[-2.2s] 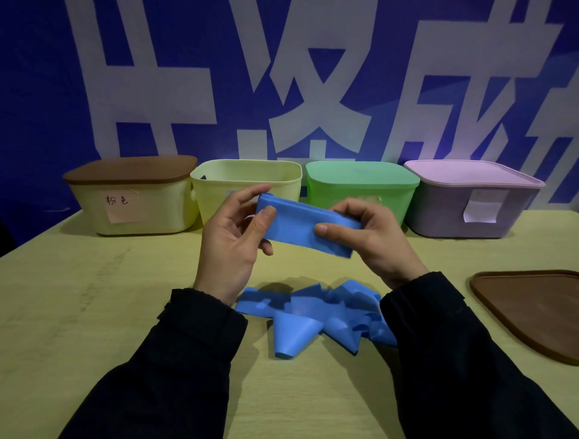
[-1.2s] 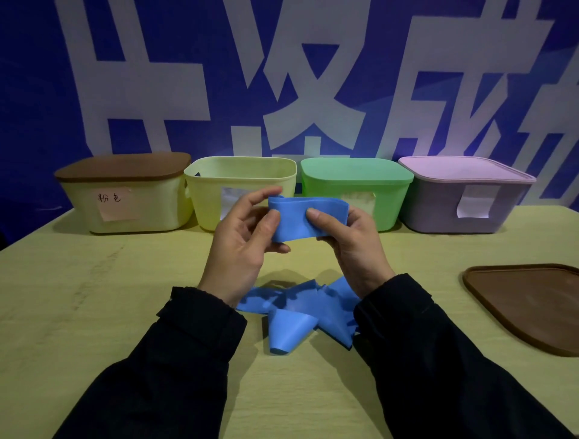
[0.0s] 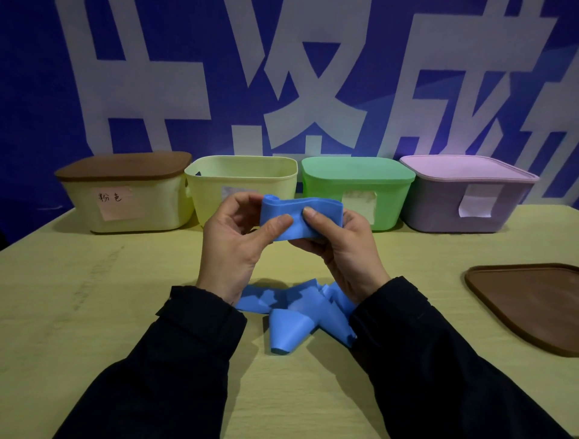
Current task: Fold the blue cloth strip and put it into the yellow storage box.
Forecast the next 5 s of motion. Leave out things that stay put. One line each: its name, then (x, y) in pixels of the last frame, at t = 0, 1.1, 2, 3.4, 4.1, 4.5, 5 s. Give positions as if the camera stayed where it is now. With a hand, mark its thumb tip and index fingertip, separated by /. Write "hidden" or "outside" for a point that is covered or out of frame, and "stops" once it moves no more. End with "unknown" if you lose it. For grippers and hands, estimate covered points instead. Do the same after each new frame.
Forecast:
blue cloth strip: (299, 218) (291, 220) (293, 224) (281, 233) (280, 229) (270, 217) (249, 177)
left hand: (294, 218)/(271, 199) (290, 219)/(274, 200) (292, 223)/(288, 204) (290, 222)/(287, 216) (272, 221)/(277, 211) (258, 211)/(261, 197) (237, 204)/(215, 178)
right hand: (306, 212)/(296, 209) (302, 218)/(296, 216) (297, 222)/(294, 220) (283, 238)/(299, 232) (289, 234)/(294, 229) (278, 224)/(282, 220) (255, 179)/(260, 176)

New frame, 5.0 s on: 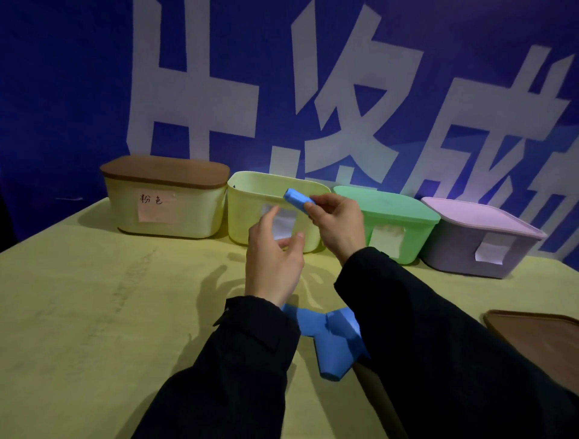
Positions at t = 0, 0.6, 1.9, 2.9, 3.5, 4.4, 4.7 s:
blue cloth strip: (338, 342) (338, 342) (338, 281) (329, 284) (332, 289) stops
left hand: (298, 226)/(276, 199) (299, 235)/(293, 220) (330, 234)/(322, 209) (328, 242)/(334, 238) (326, 240)/(336, 241) (334, 242)/(337, 239) (334, 243)/(334, 228)
right hand: (306, 203)/(309, 201) (310, 195)/(314, 201) (339, 235)/(339, 262) (343, 237)/(339, 237) (349, 240)/(338, 242) (341, 244)/(339, 236) (343, 241)/(340, 235)

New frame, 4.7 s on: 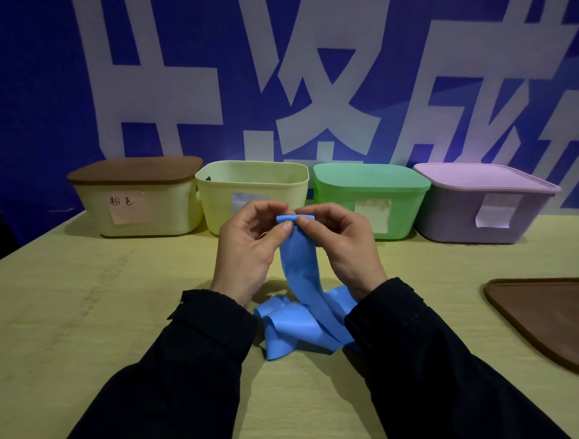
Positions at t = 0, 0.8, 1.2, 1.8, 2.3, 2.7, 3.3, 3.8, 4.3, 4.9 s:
blue cloth strip: (303, 270) (301, 273) (306, 269) (309, 269) (304, 269) (317, 268) (320, 242) (319, 245) stops
left hand: (291, 224)/(287, 208) (286, 221)/(286, 210) (290, 216)/(294, 215) (287, 220)/(291, 211) (283, 209)/(291, 225) (292, 222)/(309, 223) (288, 217)/(298, 216) (298, 222)/(295, 216) (302, 223)/(304, 214) (290, 219)/(295, 205)
right hand: (301, 220)/(298, 215) (296, 226)/(296, 213) (300, 222)/(296, 216) (300, 219)/(299, 208) (287, 237)/(287, 222) (301, 219)/(297, 202) (301, 226)/(302, 215) (307, 221)/(306, 221) (303, 221)/(305, 225) (303, 222)/(308, 229)

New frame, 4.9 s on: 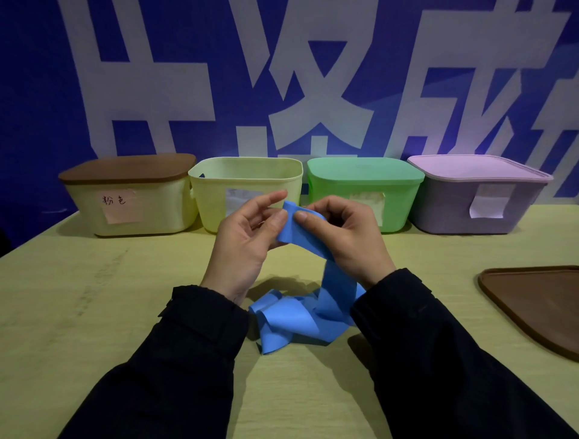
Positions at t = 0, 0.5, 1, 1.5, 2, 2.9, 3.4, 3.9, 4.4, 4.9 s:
blue cloth strip: (310, 239) (309, 236) (307, 233) stops
left hand: (283, 213)/(287, 199) (290, 216)/(296, 203) (292, 220)/(291, 201) (295, 216)/(290, 194) (294, 215)/(277, 203) (290, 215)/(285, 199) (293, 220)/(289, 203) (295, 223)/(290, 200) (289, 216)/(286, 201) (284, 218)/(296, 201)
right hand: (296, 217)/(301, 223) (296, 214)/(306, 223) (299, 215)/(307, 227) (300, 216)/(307, 227) (306, 216)/(314, 228) (306, 215)/(314, 230) (303, 215)/(311, 231) (300, 219)/(309, 233) (304, 218)/(316, 229) (304, 218)/(310, 228)

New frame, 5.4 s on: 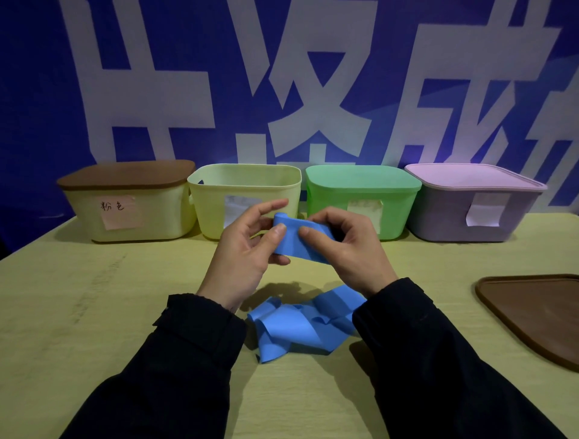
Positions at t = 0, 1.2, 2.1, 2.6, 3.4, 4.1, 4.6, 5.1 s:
blue cloth strip: (301, 239) (300, 239) (302, 235) (303, 233) (307, 229) (304, 228) stops
left hand: (282, 225)/(289, 205) (288, 224)/(281, 219) (286, 223)/(292, 204) (292, 227)/(274, 212) (291, 223)/(282, 204) (293, 226)/(288, 208) (283, 224)/(292, 202) (294, 225)/(278, 208)
right hand: (301, 229)/(309, 236) (304, 225)/(312, 235) (301, 221)/(312, 231) (308, 222)/(314, 228) (308, 221)/(312, 221) (305, 223)/(308, 221) (301, 224)/(300, 226) (304, 223)/(300, 225)

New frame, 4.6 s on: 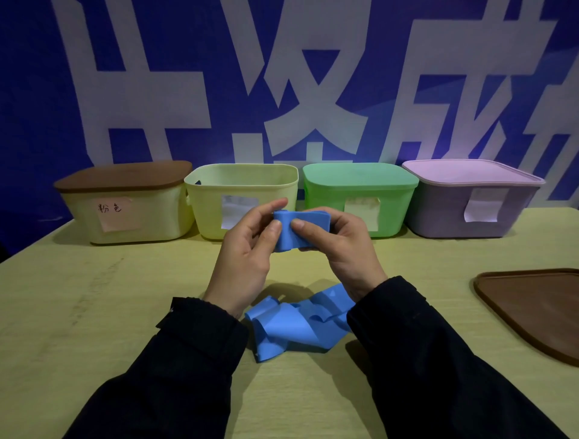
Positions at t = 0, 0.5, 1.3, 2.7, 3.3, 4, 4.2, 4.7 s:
left hand: (278, 222)/(287, 200) (289, 224)/(273, 206) (280, 224)/(281, 200) (291, 252)/(275, 202) (297, 247)/(281, 202) (314, 250)/(304, 218) (290, 234)/(282, 222) (289, 230)/(278, 209)
right hand: (297, 223)/(295, 224) (299, 222)/(296, 223) (299, 222)/(293, 220) (298, 230)/(288, 226) (315, 216)/(307, 215) (303, 227)/(291, 222) (297, 226)/(290, 225) (296, 225)/(293, 225)

